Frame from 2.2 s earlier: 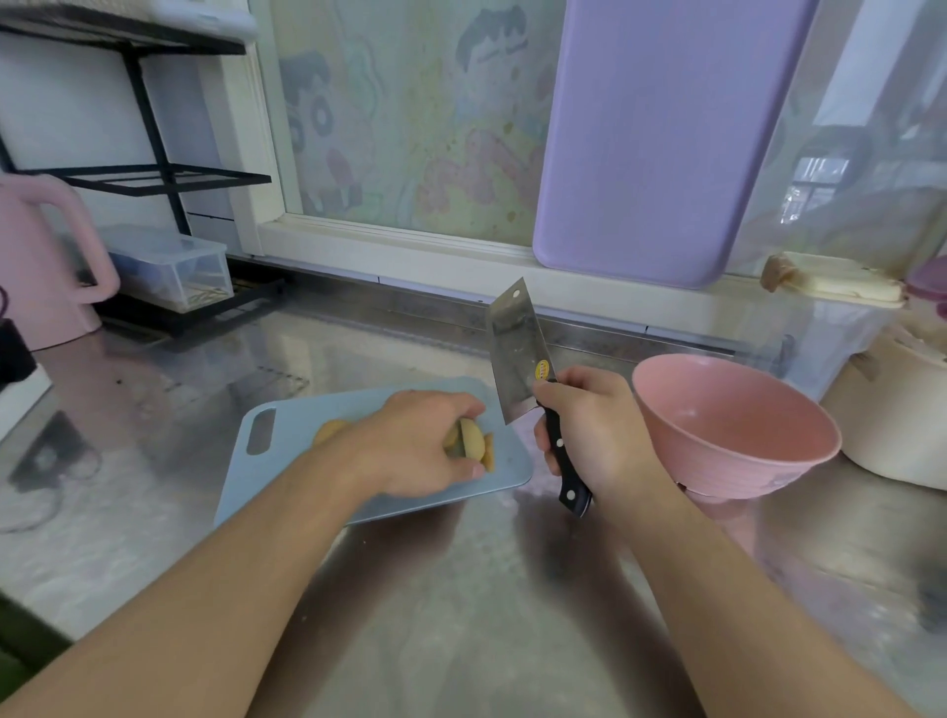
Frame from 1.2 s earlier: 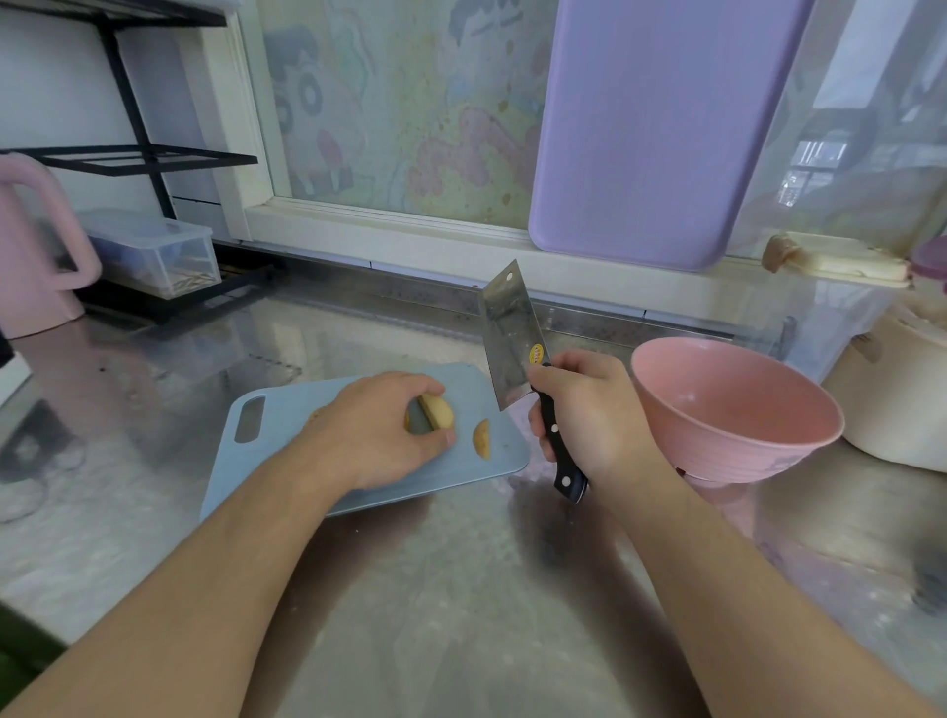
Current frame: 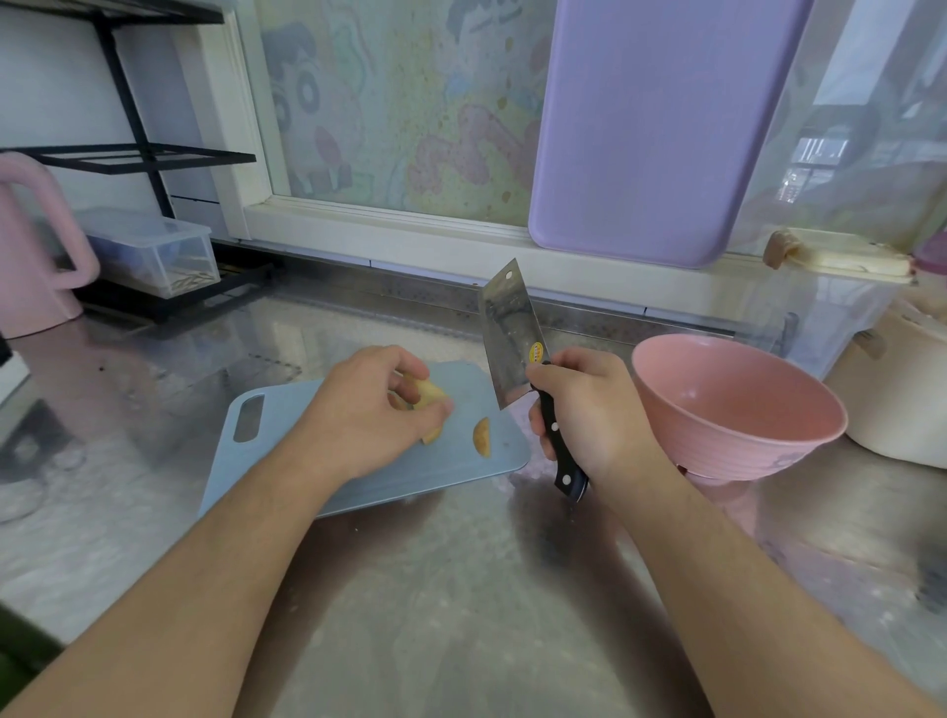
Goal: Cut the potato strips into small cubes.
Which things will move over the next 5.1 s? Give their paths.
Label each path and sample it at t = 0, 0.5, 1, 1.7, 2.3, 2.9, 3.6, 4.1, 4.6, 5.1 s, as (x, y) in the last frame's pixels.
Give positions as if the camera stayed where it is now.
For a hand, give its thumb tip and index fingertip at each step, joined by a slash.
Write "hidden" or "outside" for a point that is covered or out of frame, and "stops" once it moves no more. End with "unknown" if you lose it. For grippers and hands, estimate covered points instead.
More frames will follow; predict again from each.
cleaver with black handle: (525, 360) (523, 360) (524, 361) (531, 357) (533, 356) (533, 356) (531, 358) (527, 361) (489, 393) (475, 404)
yellow potato wedge: (431, 397) (430, 404) (428, 417) (442, 422) (442, 422) (442, 422) (441, 419) (442, 414) (446, 421) (450, 420)
yellow potato wedge: (482, 437) (482, 437) (482, 437) (482, 437) (481, 428) (437, 366) (405, 403) (408, 412) (406, 410) hidden
left hand: (451, 400)/(430, 376) (431, 354)/(425, 366) (448, 429)/(430, 391) (495, 440)/(481, 398) (481, 420)/(476, 423) (420, 372)/(440, 359) (429, 402)/(451, 386) (464, 435)/(445, 385) (435, 417)/(430, 427) (441, 413)/(438, 421)
right hand: (536, 370)/(544, 394) (535, 373)/(541, 396) (535, 373)/(542, 397) (543, 371)/(549, 390) (544, 368)/(553, 390) (544, 369)/(553, 391) (544, 371)/(549, 394) (540, 374)/(545, 395) (519, 412)/(525, 429) (500, 421)/(500, 432)

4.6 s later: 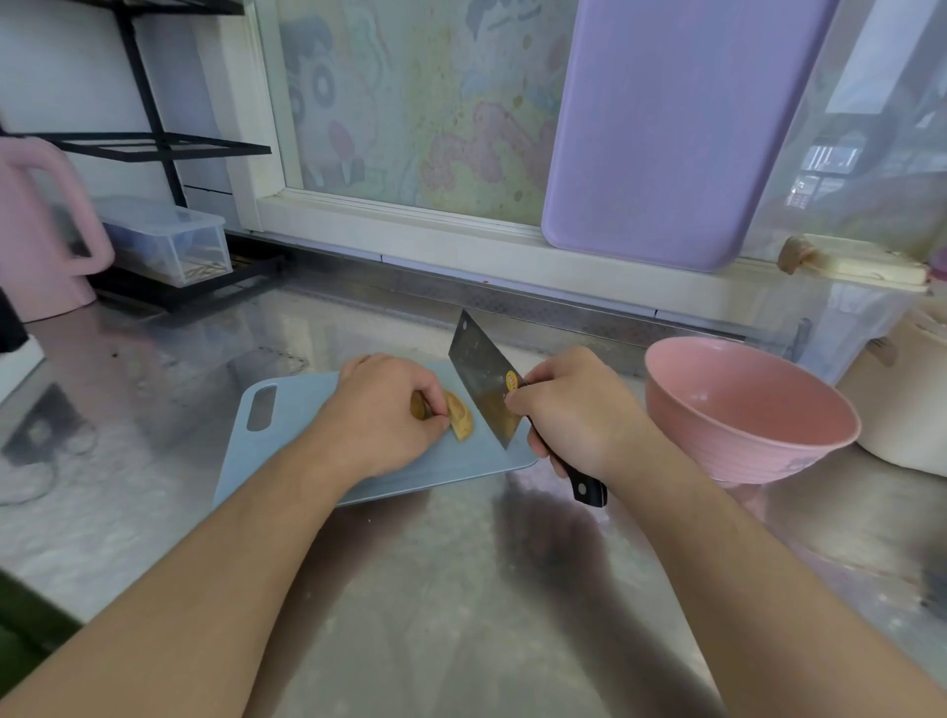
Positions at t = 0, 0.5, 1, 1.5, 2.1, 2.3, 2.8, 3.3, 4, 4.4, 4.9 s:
left hand: (447, 412)/(442, 422) (453, 408)/(450, 417) (449, 387)/(450, 385) (454, 392)/(460, 390) (464, 395)/(456, 392) (464, 393)/(458, 393) (467, 399)/(461, 387) (468, 408)/(470, 386) (460, 396)/(458, 391) (460, 394)/(465, 395) (454, 412)/(464, 413)
right hand: (533, 409)/(538, 426) (513, 417)/(512, 428) (527, 402)/(529, 421) (525, 402)/(522, 422) (527, 402)/(524, 427) (529, 404)/(522, 425) (528, 401)/(531, 420) (530, 403)/(536, 424) (522, 397)/(519, 420) (528, 399)/(524, 422) (532, 402)/(528, 427)

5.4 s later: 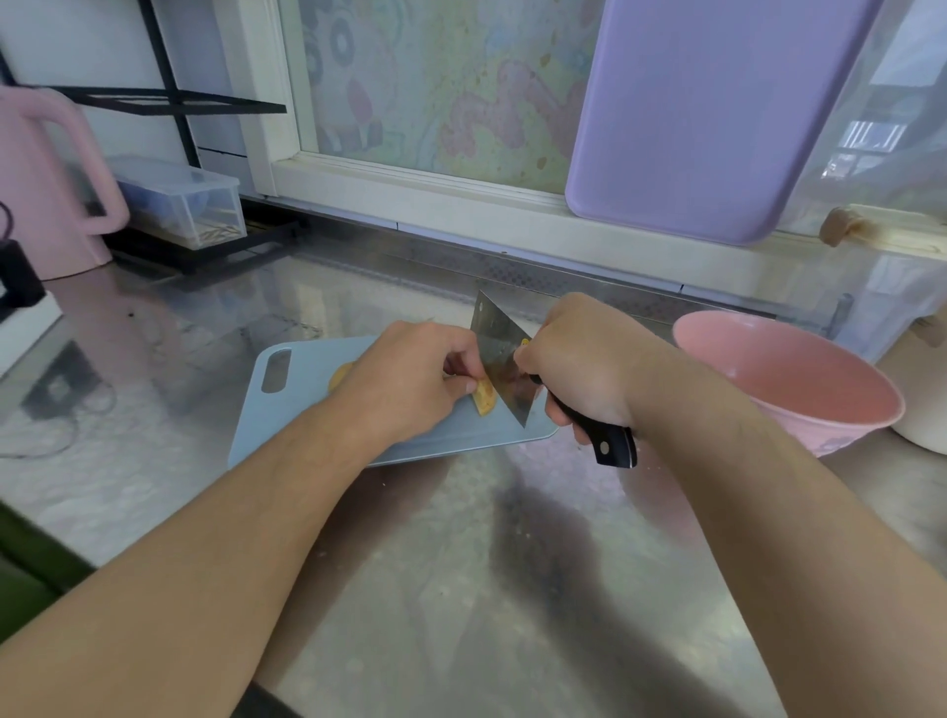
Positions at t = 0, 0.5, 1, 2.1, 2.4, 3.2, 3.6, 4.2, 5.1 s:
cleaver with black handle: (516, 364) (507, 359) (515, 352) (516, 362) (507, 364) (505, 368) (513, 343) (510, 351) (510, 360)
right hand: (542, 354)/(545, 383) (519, 360)/(519, 382) (553, 359)/(548, 386) (545, 368)/(547, 399) (535, 362)/(533, 391) (539, 378)/(532, 402) (549, 350)/(549, 380) (542, 361)/(541, 390) (544, 368)/(540, 397)

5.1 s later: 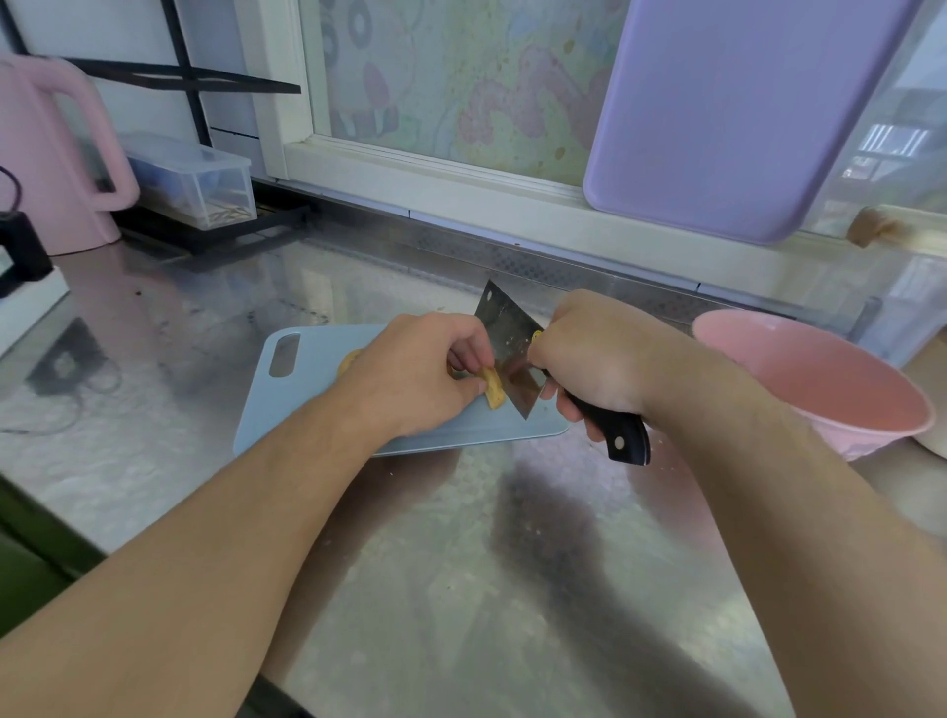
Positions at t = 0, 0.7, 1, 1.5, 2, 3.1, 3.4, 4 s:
right hand: (560, 362)/(555, 391) (549, 367)/(542, 391) (549, 368)/(544, 393) (548, 360)/(542, 392) (556, 358)/(549, 387) (560, 364)/(557, 391) (554, 362)/(556, 391) (522, 346)/(534, 373)

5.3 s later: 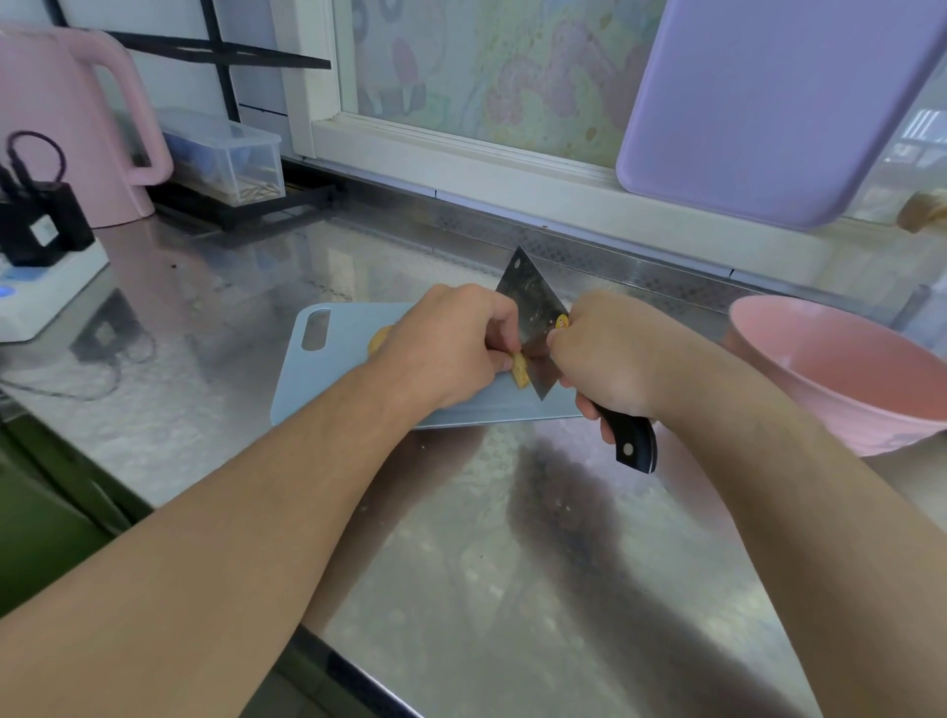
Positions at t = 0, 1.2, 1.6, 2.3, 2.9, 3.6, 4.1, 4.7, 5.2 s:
cleaver with black handle: (547, 329) (530, 322) (542, 335) (564, 331) (557, 327) (542, 316) (547, 322) (547, 322) (543, 309)
left hand: (508, 358)/(513, 355) (504, 352)/(513, 356) (508, 357)/(514, 354) (498, 349)/(505, 353) (491, 339)/(512, 342) (481, 242)/(518, 240) (605, 242)/(564, 292) (623, 230)/(571, 303) (646, 185)/(597, 279)
right hand: (564, 332)/(571, 361) (569, 381)/(570, 385) (577, 350)/(572, 377) (603, 347)/(593, 374) (593, 341)/(590, 370) (572, 316)/(583, 333) (583, 325)/(585, 343) (580, 321)/(572, 342) (578, 304)/(572, 318)

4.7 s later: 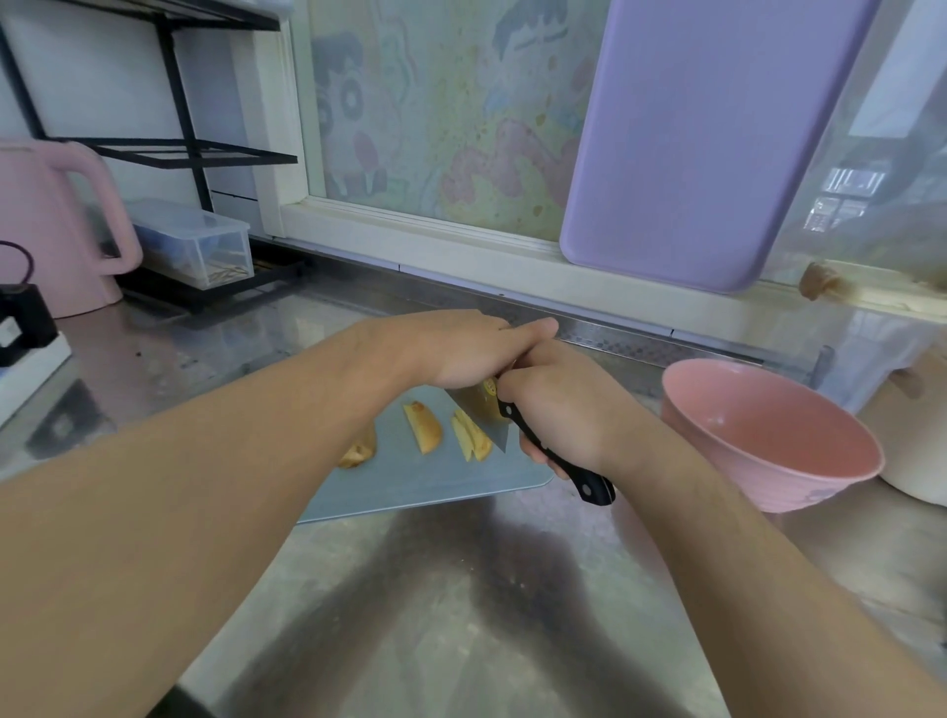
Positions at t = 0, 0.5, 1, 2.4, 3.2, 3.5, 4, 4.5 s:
cleaver with black handle: (493, 403) (487, 392) (492, 391) (528, 361) stops
left hand: (556, 315)/(519, 377) (569, 280)/(538, 358) (580, 296)/(534, 375) (465, 405)/(448, 435) (486, 454)/(468, 469) (477, 443)/(471, 457) (493, 460)/(472, 473) (475, 442)/(471, 454)
right hand: (522, 401)/(516, 421) (518, 386)/(514, 398) (521, 387)/(519, 403) (556, 373)/(554, 391) (557, 369)/(554, 386) stops

